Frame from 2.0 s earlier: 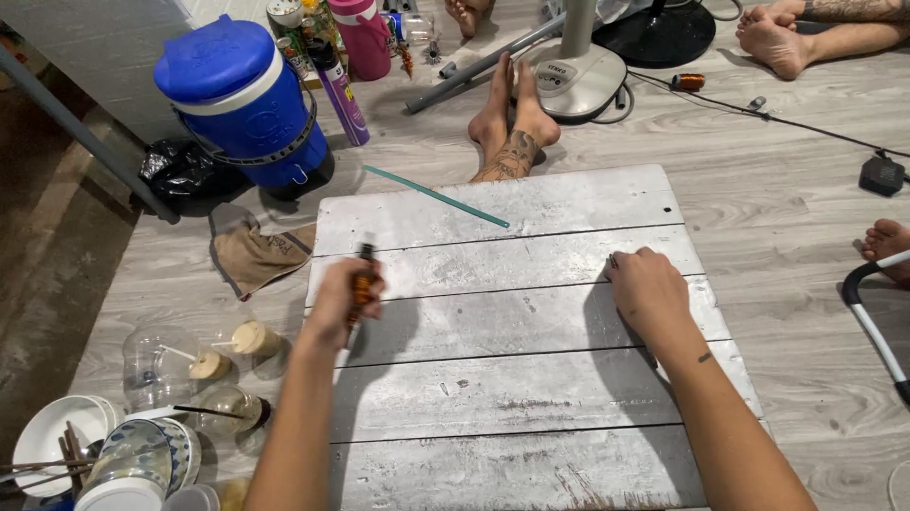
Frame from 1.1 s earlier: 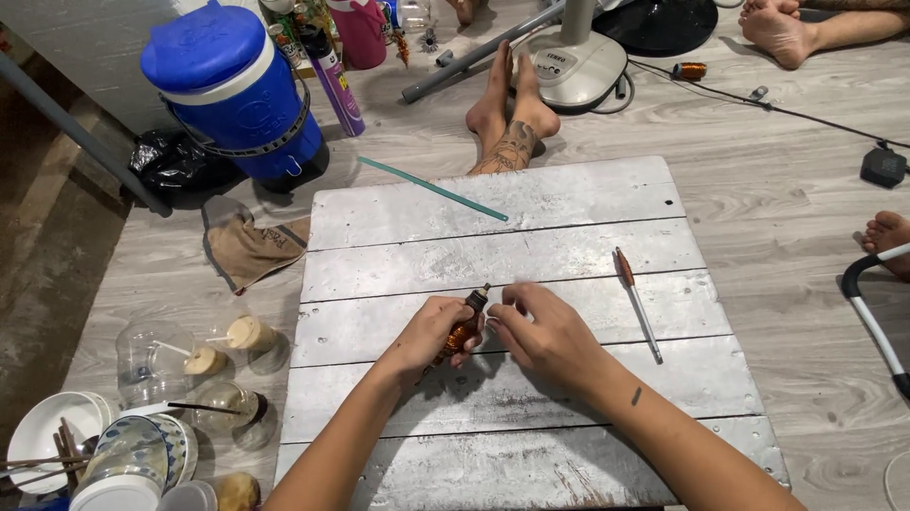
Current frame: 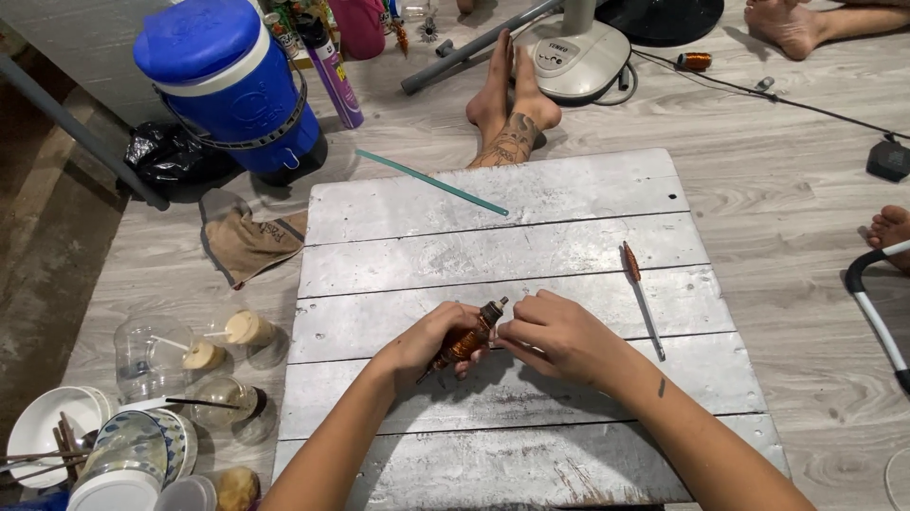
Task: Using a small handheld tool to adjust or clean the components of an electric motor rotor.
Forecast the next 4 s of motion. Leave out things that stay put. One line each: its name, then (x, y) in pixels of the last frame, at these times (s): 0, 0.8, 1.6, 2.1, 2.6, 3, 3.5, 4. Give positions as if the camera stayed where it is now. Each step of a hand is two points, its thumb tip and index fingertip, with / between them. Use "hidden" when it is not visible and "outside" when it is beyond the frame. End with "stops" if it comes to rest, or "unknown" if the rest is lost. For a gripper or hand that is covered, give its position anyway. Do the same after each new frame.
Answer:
orange and black handheld tool: (466, 339) (465, 327) (461, 323) (458, 318) (458, 324) (461, 340) (480, 359) (461, 341)
left hand: (478, 314)/(492, 332) (478, 306)/(479, 328) (475, 305)/(478, 327) (465, 298)/(473, 313) (468, 302)/(477, 321) (471, 318)/(492, 337) (493, 342)/(488, 375) (468, 320)/(487, 334)

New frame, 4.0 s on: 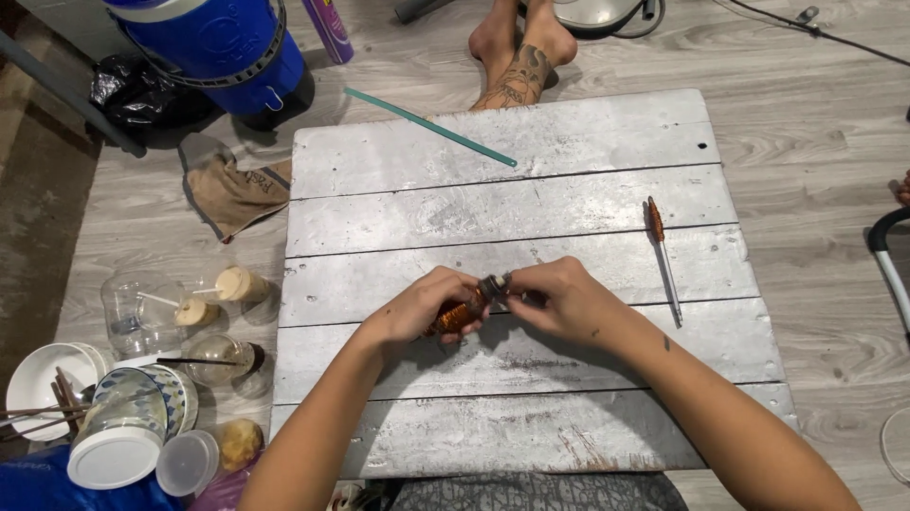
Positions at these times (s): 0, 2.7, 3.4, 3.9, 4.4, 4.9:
orange and black handheld tool: (462, 312) (462, 298) (466, 302) (469, 289) (470, 286) (504, 328)
pen with orange grip: (664, 260) (664, 260) (664, 260) (664, 260) (664, 260) (652, 303)
left hand: (470, 291)/(491, 304) (475, 279)/(477, 308) (479, 284)/(478, 309) (479, 269)/(479, 296) (481, 263)/(485, 294) (518, 332)/(493, 360)
right hand: (505, 304)/(502, 306) (562, 498)/(527, 484) unknown

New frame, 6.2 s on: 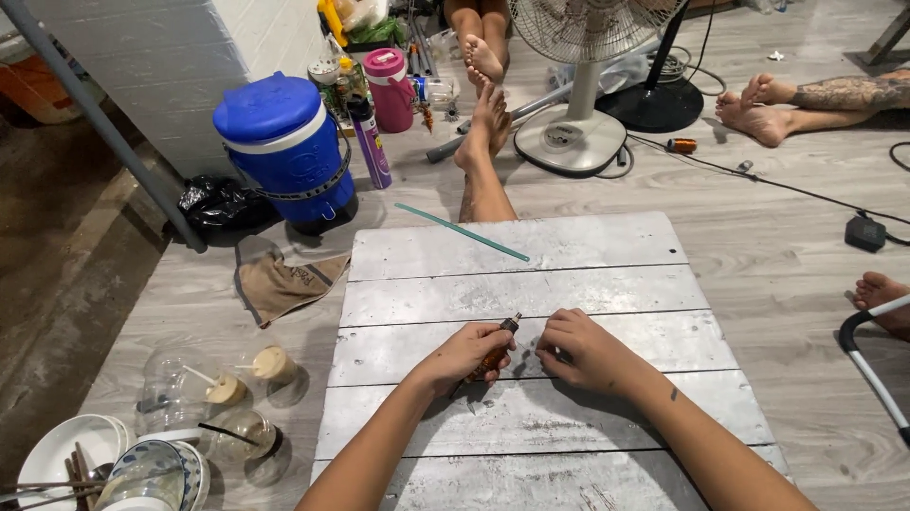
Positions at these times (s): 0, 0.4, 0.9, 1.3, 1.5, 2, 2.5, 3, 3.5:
orange and black handheld tool: (492, 355) (497, 346) (497, 348) (500, 349) (500, 347) (503, 346) (509, 350) (508, 369) (501, 363)
left hand: (512, 336)/(504, 352) (512, 338)/(509, 354) (513, 338)/(511, 353) (515, 339)/(510, 356) (514, 337)/(510, 354) (520, 341)/(509, 360) (524, 351)/(515, 373) (526, 360)/(518, 384) (515, 343)/(517, 368)
right hand: (538, 358)/(547, 356) (535, 360)/(539, 359) (533, 363)/(539, 359) (533, 365)/(529, 362) (534, 356)/(531, 352) (530, 352)/(524, 348) (536, 348)/(530, 353) (534, 346)/(526, 341) (529, 358)/(524, 354)

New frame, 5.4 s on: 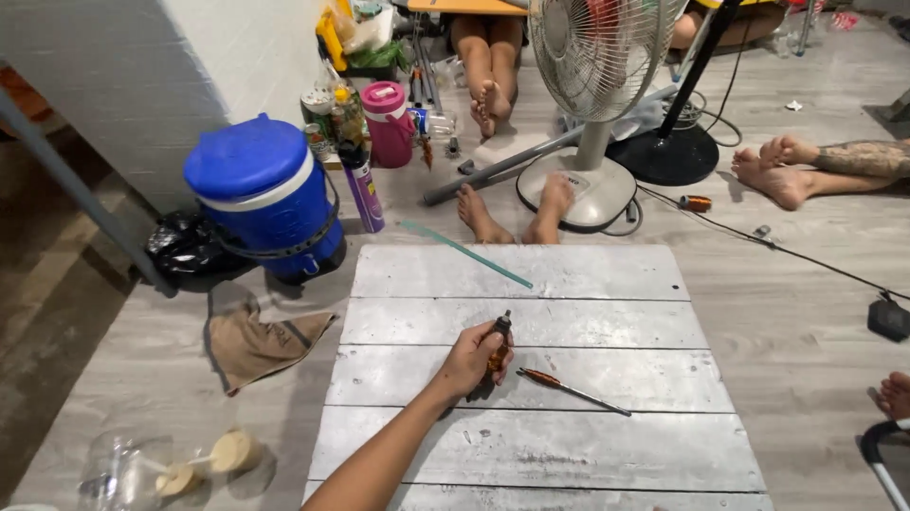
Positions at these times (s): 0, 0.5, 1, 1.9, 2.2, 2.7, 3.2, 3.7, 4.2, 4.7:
orange and black handheld tool: (496, 352) (503, 238) (503, 249) (516, 245) (511, 244) (506, 237) (499, 251) (494, 365) (485, 420) (474, 414)
pen with orange grip: (574, 390) (574, 390) (574, 390) (574, 390) (574, 390) (574, 390) (574, 390) (574, 390) (574, 390) (577, 430)
left hand: (502, 331)/(511, 345) (506, 215)/(515, 228) (501, 225)/(514, 237) (518, 225)/(527, 239) (513, 225)/(523, 236) (506, 216)/(517, 225) (499, 229)/(511, 237) (494, 336)/(509, 348) (487, 391)/(501, 402) (476, 383)/(490, 395)

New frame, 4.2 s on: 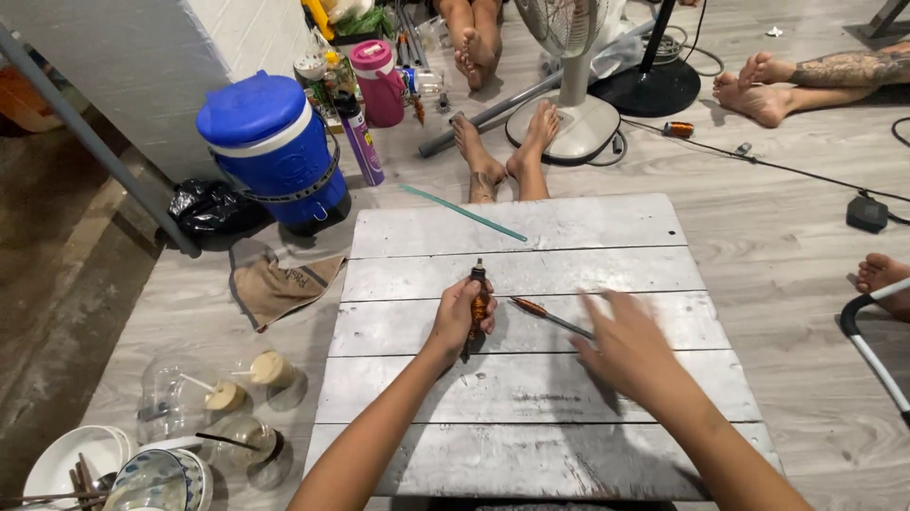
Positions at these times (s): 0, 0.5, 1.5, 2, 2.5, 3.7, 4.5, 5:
orange and black handheld tool: (476, 305) (467, 304) (496, 315) (492, 322) (501, 339) (497, 351) stops
pen with orange grip: (555, 318) (554, 300) (596, 320) stops
left hand: (476, 280)/(489, 290) (467, 277)/(481, 287) (502, 306)/(504, 322) (510, 337)/(501, 341) (516, 352)/(500, 356) (517, 369)/(500, 379) (511, 374)/(488, 384) (512, 372)/(488, 383)
right hand: (576, 342)/(583, 296) (568, 310)/(555, 296) (518, 322)/(518, 324) (525, 323)/(523, 323) (517, 332)/(520, 331) (521, 339)/(518, 340) (516, 347)/(515, 345) (517, 346)/(516, 343)

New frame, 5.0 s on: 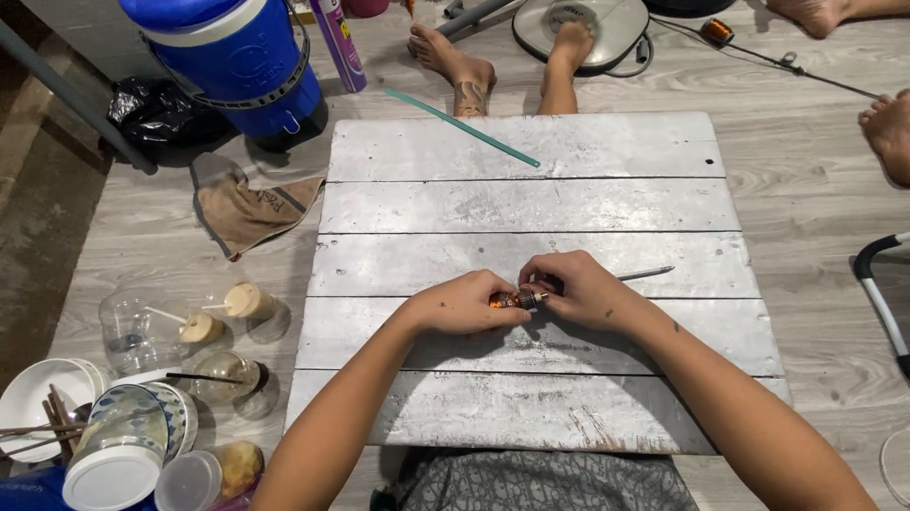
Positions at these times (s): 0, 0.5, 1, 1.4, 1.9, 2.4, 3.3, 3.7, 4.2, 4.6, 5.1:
orange and black handheld tool: (509, 299) (509, 311) (488, 268) (489, 257) (498, 282) (492, 252) (500, 271) (493, 259) (447, 225) (371, 207) (324, 199)
pen with orange grip: (640, 274) (640, 274) (640, 274) (640, 274) (640, 274) (640, 274) (640, 274) (640, 274) (640, 274) (684, 263) (728, 252)
left hand: (525, 322)/(497, 334) (521, 329)/(494, 334) (509, 280)/(485, 293) (513, 268)/(494, 283) (520, 294)/(496, 306) (513, 257)/(495, 279) (524, 288)/(494, 300) (513, 264)/(490, 286) (460, 211)/(465, 227) (363, 173)/(380, 182) (304, 165)/(322, 170)
right hand: (529, 291)/(528, 287) (528, 286)/(524, 281) (515, 287)/(515, 280) (523, 272)/(520, 271) (521, 276)/(517, 268) (522, 269)/(521, 266) (524, 282)/(527, 281) (523, 282)/(525, 280) (534, 258)/(532, 252) (565, 236)/(553, 228) (622, 200)/(610, 184)

